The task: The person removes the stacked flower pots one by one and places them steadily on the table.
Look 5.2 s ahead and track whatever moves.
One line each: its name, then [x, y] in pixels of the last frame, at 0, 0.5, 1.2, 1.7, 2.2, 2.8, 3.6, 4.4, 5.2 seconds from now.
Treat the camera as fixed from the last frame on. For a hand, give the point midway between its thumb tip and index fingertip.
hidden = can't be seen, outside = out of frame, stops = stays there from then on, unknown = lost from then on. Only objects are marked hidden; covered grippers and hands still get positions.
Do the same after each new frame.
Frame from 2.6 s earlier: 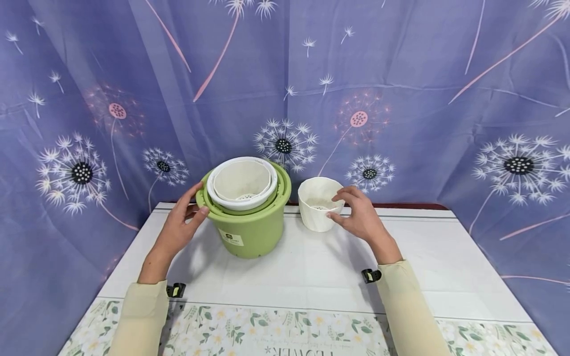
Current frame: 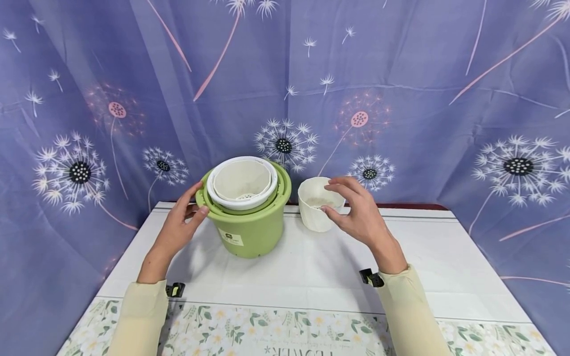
right hand: [327, 199] [324, 198] [315, 201] [308, 202] [299, 202] [291, 199] [276, 197] [265, 198] [258, 199]

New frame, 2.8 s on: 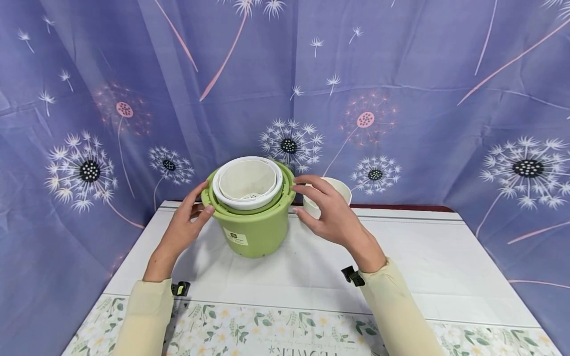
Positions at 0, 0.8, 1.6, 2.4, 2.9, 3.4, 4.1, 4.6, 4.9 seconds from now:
right hand: [296, 199] [281, 197] [271, 198] [264, 199] stops

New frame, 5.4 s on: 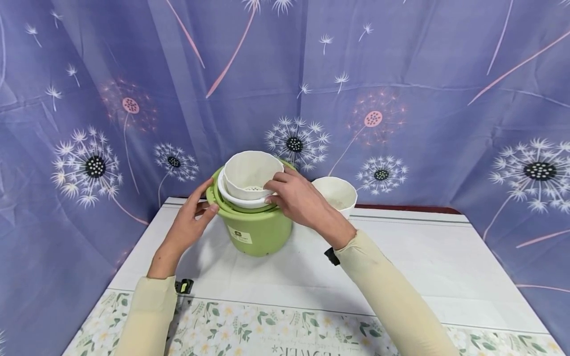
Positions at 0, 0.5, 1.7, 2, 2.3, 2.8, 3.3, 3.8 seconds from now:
white faceted plastic flower pot: [254, 175] [255, 174] [253, 174] [254, 172] [255, 170] [256, 167] [258, 162] [259, 158]
right hand: [268, 195] [269, 195] [270, 188] [271, 188] [272, 184] [273, 179] [275, 174] [277, 170]

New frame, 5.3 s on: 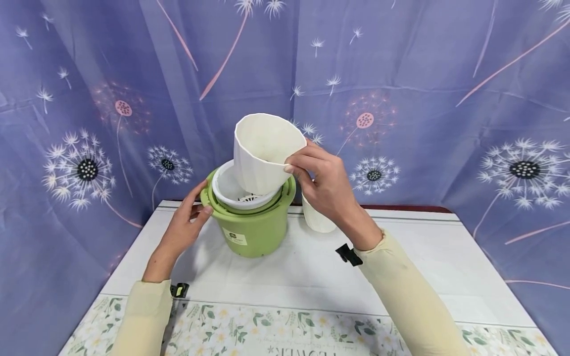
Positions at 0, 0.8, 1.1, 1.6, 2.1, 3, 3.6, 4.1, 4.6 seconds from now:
white faceted plastic flower pot: [267, 153] [283, 152] [292, 154] [303, 154] [313, 152] [332, 153] [340, 157] [345, 161] [353, 163]
right hand: [289, 167] [304, 167] [312, 168] [323, 169] [335, 167] [352, 170] [360, 174] [365, 178] [373, 181]

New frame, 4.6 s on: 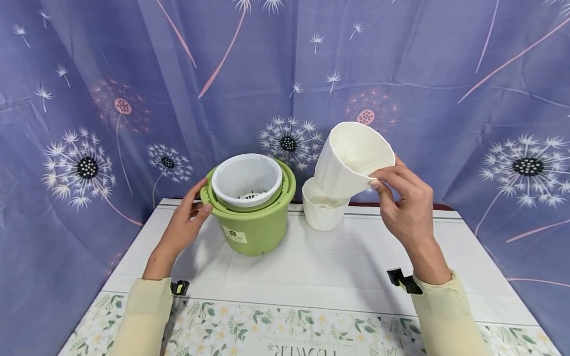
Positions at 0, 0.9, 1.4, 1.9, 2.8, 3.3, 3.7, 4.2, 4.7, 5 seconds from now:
white faceted plastic flower pot: [353, 160] [363, 166] [370, 170] [376, 172] [387, 172] [393, 174] [394, 177] [393, 180] [393, 183] [391, 184]
right hand: [373, 178] [381, 184] [388, 188] [395, 190] [406, 192] [410, 193] [411, 195] [410, 194] [406, 197] [404, 197]

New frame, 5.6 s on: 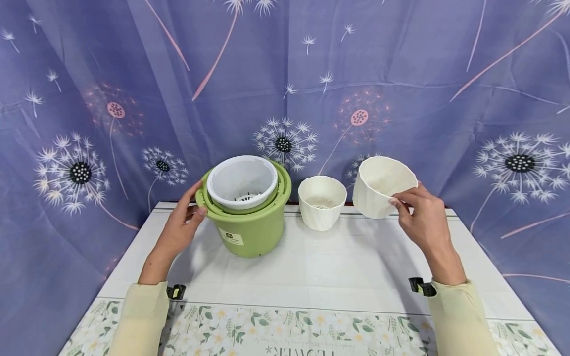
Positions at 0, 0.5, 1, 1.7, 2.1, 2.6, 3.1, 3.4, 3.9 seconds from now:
white faceted plastic flower pot: [384, 186] [382, 188] [381, 191] [379, 196] [378, 198] [377, 202] stops
right hand: [396, 199] [395, 201] [392, 204] [390, 208] [389, 209] [387, 211] stops

